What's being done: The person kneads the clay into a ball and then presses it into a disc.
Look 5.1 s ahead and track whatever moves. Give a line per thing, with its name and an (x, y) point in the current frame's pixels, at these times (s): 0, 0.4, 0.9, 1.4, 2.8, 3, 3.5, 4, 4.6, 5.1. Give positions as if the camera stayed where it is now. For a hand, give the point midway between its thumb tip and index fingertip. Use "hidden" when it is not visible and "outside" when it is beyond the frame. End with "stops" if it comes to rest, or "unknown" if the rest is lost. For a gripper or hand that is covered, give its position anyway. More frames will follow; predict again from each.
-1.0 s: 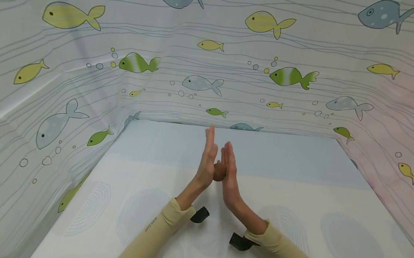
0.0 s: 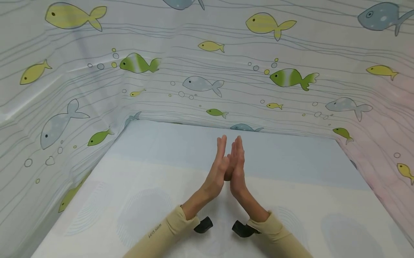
brown clay ball: (228, 173) (224, 171) (221, 172) (222, 172) (225, 175) (223, 174) (218, 175) (221, 175) (229, 176) (224, 175)
left hand: (222, 146) (216, 139) (213, 135) (212, 139) (219, 142) (217, 139) (211, 136) (213, 145) (224, 151) (218, 142)
right hand: (237, 144) (231, 147) (229, 151) (231, 150) (231, 150) (229, 152) (225, 157) (229, 152) (238, 144) (229, 152)

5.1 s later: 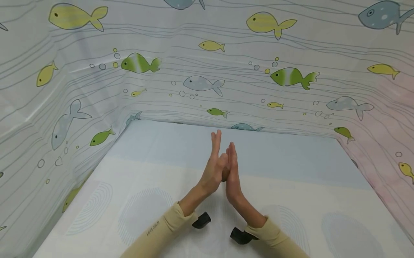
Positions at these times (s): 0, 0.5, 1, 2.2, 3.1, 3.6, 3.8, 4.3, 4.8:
left hand: (219, 142) (214, 135) (211, 136) (219, 145) (211, 139) (215, 146) (218, 150) unknown
right hand: (230, 151) (226, 155) (227, 154) (233, 148) (230, 154) (239, 151) (241, 147) (244, 144) (238, 148)

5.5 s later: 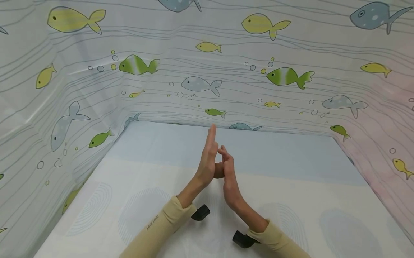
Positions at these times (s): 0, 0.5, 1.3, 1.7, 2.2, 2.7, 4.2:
brown clay ball: (219, 171) (217, 174) (218, 177) (229, 182) (240, 187) (233, 189) hidden
left hand: (212, 134) (211, 135) (216, 143) (214, 146) (212, 148) (211, 147) (200, 156)
right hand: (218, 157) (210, 174) (212, 177) (222, 183) (234, 189) (227, 181) (217, 175)

